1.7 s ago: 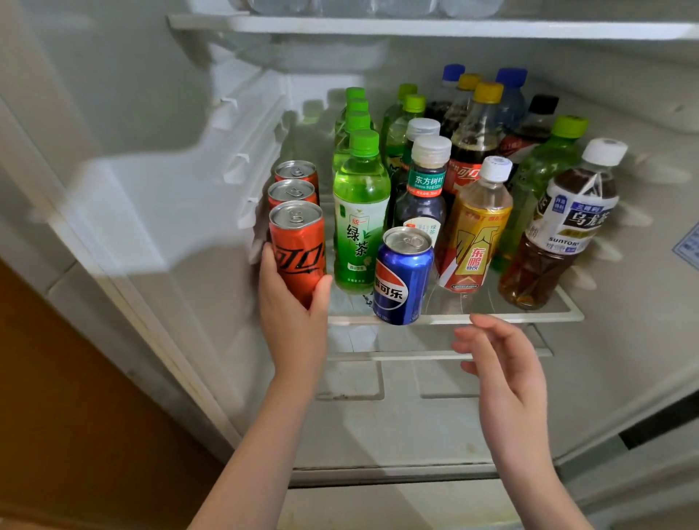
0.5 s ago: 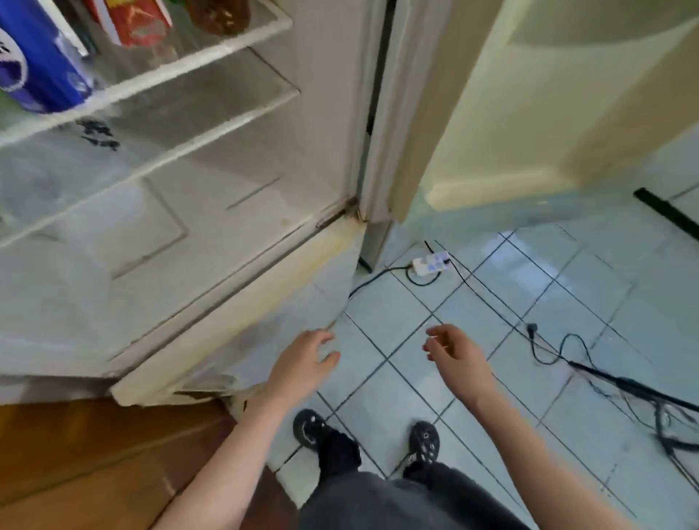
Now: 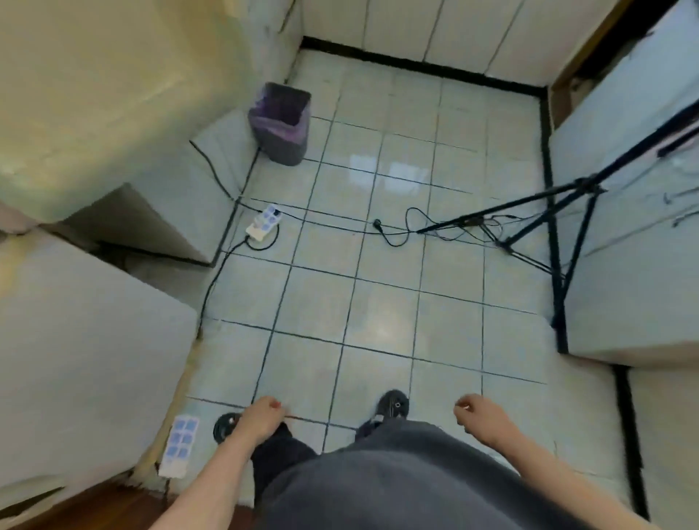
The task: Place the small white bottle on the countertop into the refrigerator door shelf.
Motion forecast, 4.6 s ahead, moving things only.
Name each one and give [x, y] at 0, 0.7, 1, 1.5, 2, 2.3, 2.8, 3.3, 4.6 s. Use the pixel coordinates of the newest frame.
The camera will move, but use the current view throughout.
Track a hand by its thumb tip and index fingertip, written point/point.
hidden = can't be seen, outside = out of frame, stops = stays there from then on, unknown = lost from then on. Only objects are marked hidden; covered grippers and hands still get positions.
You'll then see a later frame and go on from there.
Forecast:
left hand: [288, 409]/[280, 414] [547, 349]/[536, 350] [670, 354]/[649, 348] outside outside outside outside outside outside
right hand: [454, 410]/[453, 412] [635, 516]/[622, 515] outside outside outside outside outside outside outside

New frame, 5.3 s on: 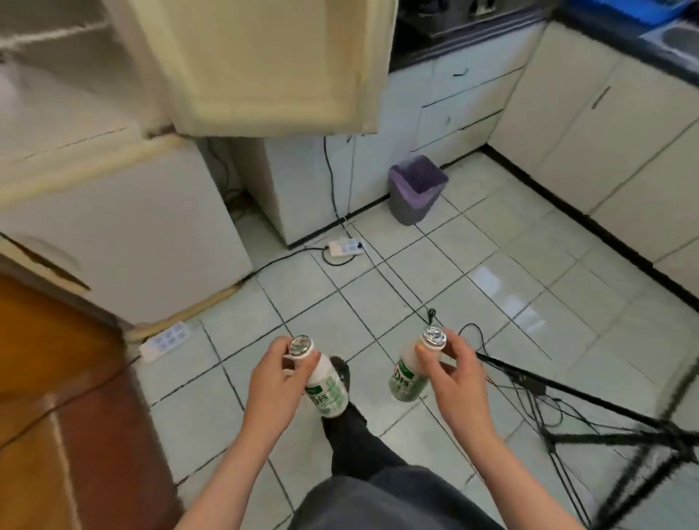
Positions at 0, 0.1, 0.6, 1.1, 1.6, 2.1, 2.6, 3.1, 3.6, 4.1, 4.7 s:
small white bottle with green label: [319, 379] [287, 339] [218, 178] [239, 68] [260, 103] [254, 99] stops
small white bottle with green label: [416, 365] [377, 313] [286, 122] [290, 43] [289, 84] stops
left hand: [313, 351]/[310, 350] [279, 311]/[275, 309] [205, 148]/[200, 135] [228, 31]/[221, 20] [255, 72]/[251, 67] [273, 61]/[275, 50] [337, 259]/[340, 263] [418, 382]/[416, 378] outside outside unknown
right hand: [417, 347]/[424, 334] [378, 297]/[381, 283] [283, 105]/[284, 86] [287, 22]/[295, 5] [283, 68]/[288, 54] [326, 93]/[336, 77] [364, 333]/[362, 338] outside outside outside unknown

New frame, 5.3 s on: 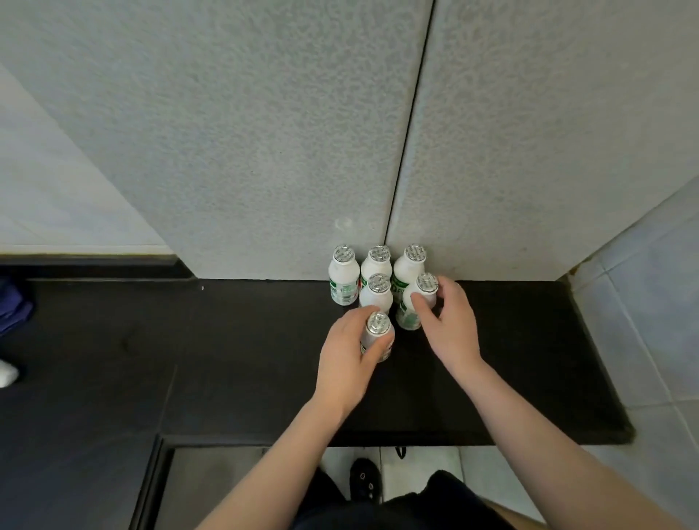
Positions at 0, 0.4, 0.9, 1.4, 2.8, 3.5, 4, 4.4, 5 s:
small white bottle with green label: [378, 335] [306, 373] [196, 516] outside hidden hidden hidden hidden hidden
small white bottle with green label: [416, 302] [401, 328] [271, 423] outside hidden hidden hidden hidden hidden
left hand: [387, 332]/[380, 308] [302, 358]/[292, 338] [172, 510]/[147, 487] outside unknown
right hand: [415, 294]/[423, 277] [404, 318]/[413, 298] [259, 417]/[260, 390] outside unknown

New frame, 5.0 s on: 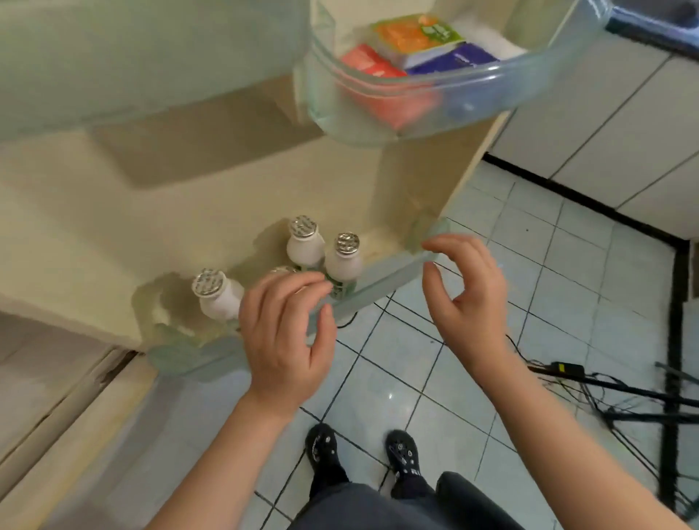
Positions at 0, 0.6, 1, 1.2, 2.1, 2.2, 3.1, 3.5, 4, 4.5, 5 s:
left hand: [319, 295]/[321, 280] [487, 473]/[486, 475] outside outside outside outside unknown
right hand: [433, 263]/[425, 247] outside outside outside outside outside unknown

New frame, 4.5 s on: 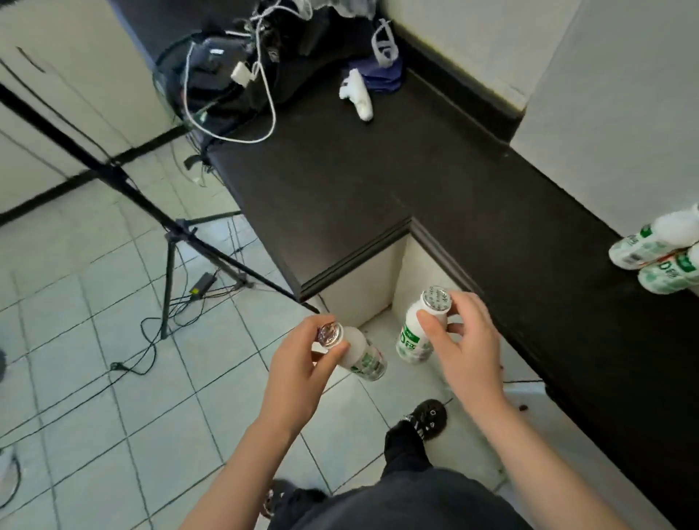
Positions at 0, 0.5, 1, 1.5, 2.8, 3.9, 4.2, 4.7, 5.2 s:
small white bottle with green label: [354, 351] outside outside hidden outside outside outside hidden hidden
small white bottle with green label: [422, 326] outside outside outside outside outside outside hidden hidden
left hand: [344, 342]/[345, 325] outside outside unknown
right hand: [422, 311]/[429, 298] outside outside unknown

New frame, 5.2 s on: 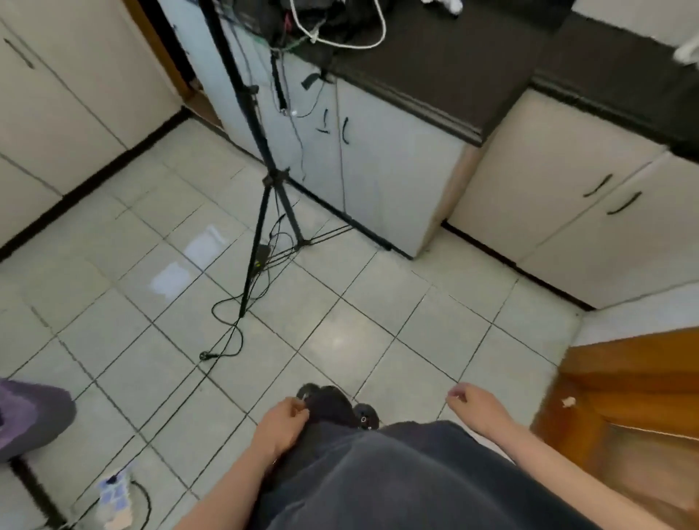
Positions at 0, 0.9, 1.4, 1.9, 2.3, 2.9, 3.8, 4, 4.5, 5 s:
small white bottle with green label: hidden outside outside outside outside [650, 75] [430, 262] [344, 406] outside outside
small white bottle with green label: hidden outside outside outside outside outside [473, 200] [396, 289] outside outside
left hand: [306, 412]/[304, 410] [564, 183]/[553, 188] outside outside outside [665, 41]/[680, 12] [435, 249]/[429, 219] [350, 404]/[318, 391] outside unknown
right hand: [448, 397]/[447, 397] [633, 255]/[624, 257] outside outside outside outside [482, 170]/[480, 149] [401, 265]/[397, 244] outside outside

